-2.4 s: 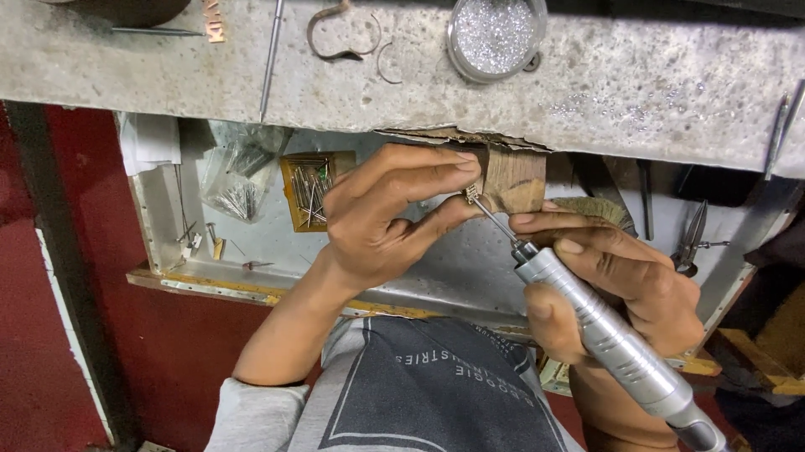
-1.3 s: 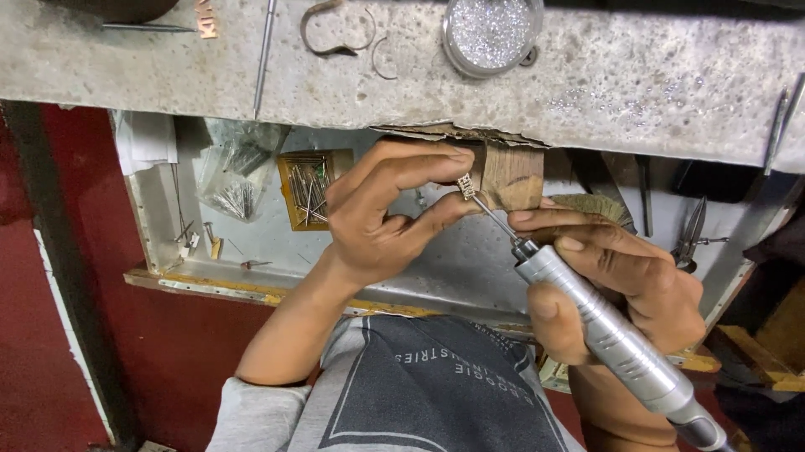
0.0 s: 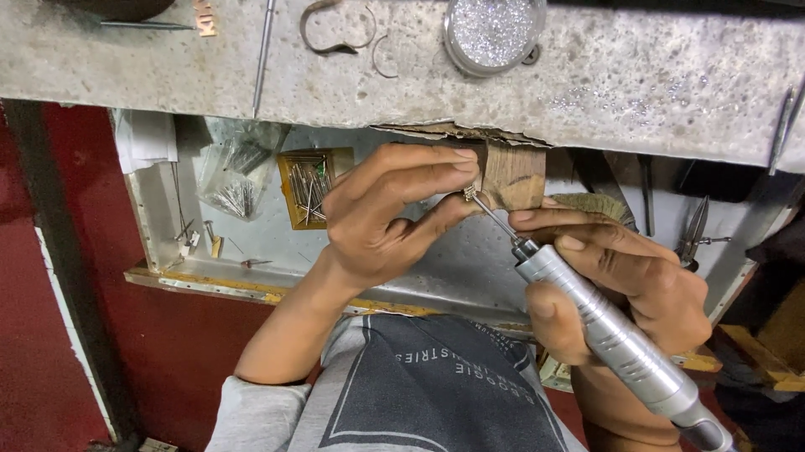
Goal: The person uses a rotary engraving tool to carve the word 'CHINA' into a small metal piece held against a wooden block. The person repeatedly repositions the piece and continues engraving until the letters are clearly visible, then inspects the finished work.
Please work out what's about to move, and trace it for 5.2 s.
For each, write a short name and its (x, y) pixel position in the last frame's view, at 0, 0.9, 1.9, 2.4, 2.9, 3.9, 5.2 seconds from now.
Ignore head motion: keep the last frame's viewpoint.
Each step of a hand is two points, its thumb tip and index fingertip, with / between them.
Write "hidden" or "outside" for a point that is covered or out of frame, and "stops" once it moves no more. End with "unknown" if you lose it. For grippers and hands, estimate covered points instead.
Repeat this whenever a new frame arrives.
small metal ring with cut-out letters: (469, 193) (469, 193) (466, 178) (455, 185) (461, 181) (466, 185) (463, 189)
silver rotary engraving handpiece: (609, 330) (607, 330) (617, 330) (630, 320) (614, 325) (608, 322) (606, 325)
left hand: (475, 203)/(463, 174) (474, 202)/(461, 175) (476, 199)/(459, 151) (469, 189)/(463, 161) (481, 191)/(465, 158) (474, 192)/(466, 165) (474, 193)/(469, 172)
right hand: (534, 291)/(553, 251) (529, 290)/(549, 248) (547, 289)/(556, 248) (567, 283)/(593, 255) (538, 286)/(566, 242) (527, 288)/(556, 242) (512, 287)/(533, 241)

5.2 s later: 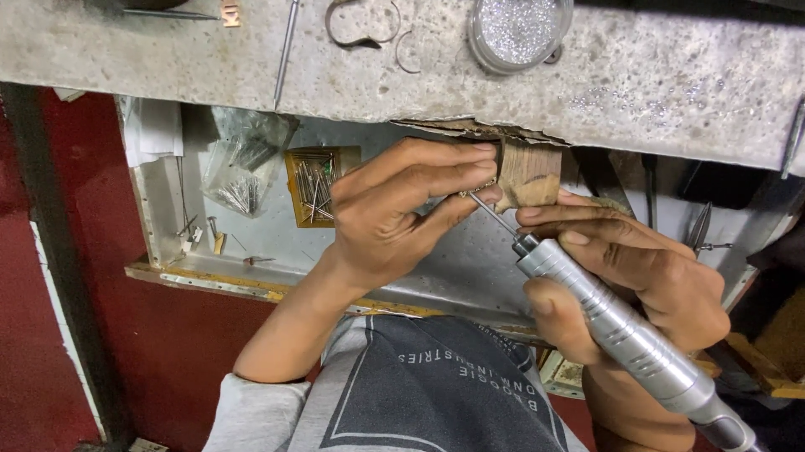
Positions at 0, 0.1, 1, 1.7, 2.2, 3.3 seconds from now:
small metal ring with cut-out letters: (477, 188) (477, 188) (479, 186) (459, 225) (481, 238) (500, 336)
silver rotary engraving handpiece: (616, 326) (616, 327) (624, 333) (666, 191) (665, 182) (665, 182)
left hand: (487, 193)/(483, 172) (486, 192)/(482, 171) (494, 196)/(489, 165) (468, 236)/(447, 229) (478, 245)/(476, 237) (368, 192)/(463, 179)
right hand: (525, 287)/(545, 242) (523, 284)/(544, 240) (549, 298)/(580, 248) (643, 180)/(633, 177) (655, 204)/(645, 188) (460, 339)/(437, 312)

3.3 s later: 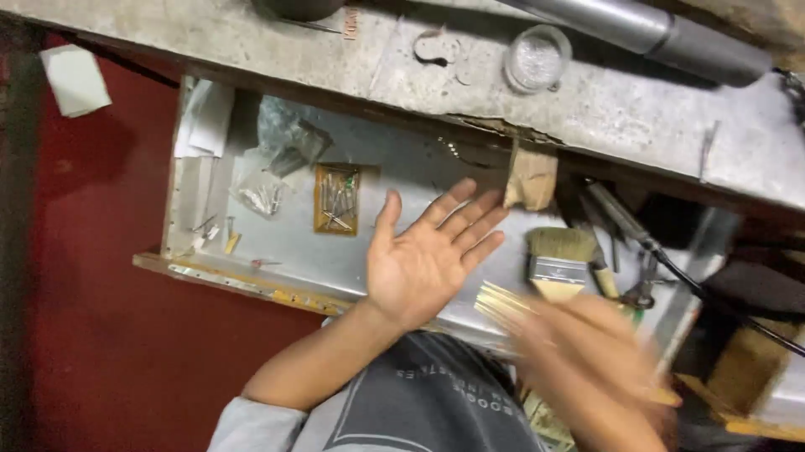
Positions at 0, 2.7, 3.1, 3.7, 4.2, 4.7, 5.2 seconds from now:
small metal ring with cut-out letters: (503, 305) (516, 251) (532, 258) (548, 270) (562, 291) stops
left hand: (398, 186)/(477, 181) (508, 255)/(520, 241) (529, 264)/(535, 224) (541, 271)/(547, 225) (559, 291)/(564, 279) (555, 303)/(561, 276) (558, 295)/(559, 272)

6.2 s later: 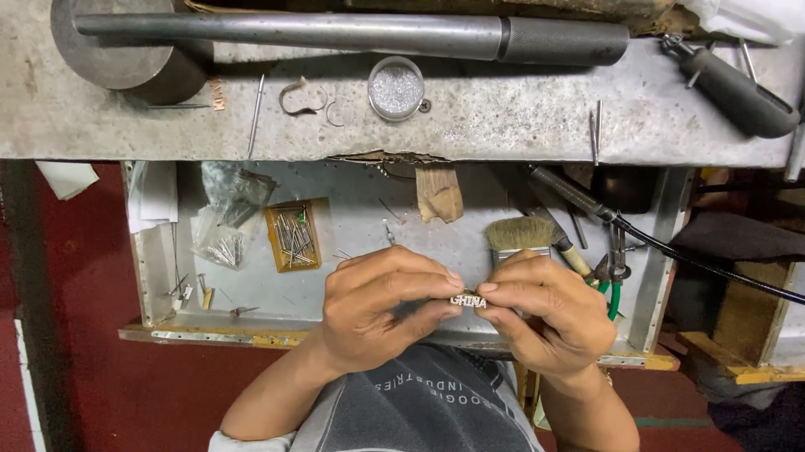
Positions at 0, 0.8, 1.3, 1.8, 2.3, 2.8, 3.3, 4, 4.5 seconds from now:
small metal ring with cut-out letters: (468, 300) (466, 299) (478, 306) (481, 310) (480, 316) (479, 316) (477, 314) (468, 305) (471, 292)
left hand: (458, 306)/(457, 286) (454, 305)/(459, 288) (467, 317)/(467, 291) (471, 321)/(468, 293) (471, 327)/(468, 296) (472, 328)/(467, 296) (470, 319)/(470, 287) (468, 313)/(471, 286) (448, 296)/(464, 266)
right hand: (480, 310)/(486, 287) (471, 334)/(480, 305) (490, 314)/(494, 291) (492, 319)/(497, 292) (492, 323)/(498, 299) (491, 326)/(497, 299) (488, 328)/(494, 302) (477, 310)/(480, 309) (492, 300)/(494, 284)

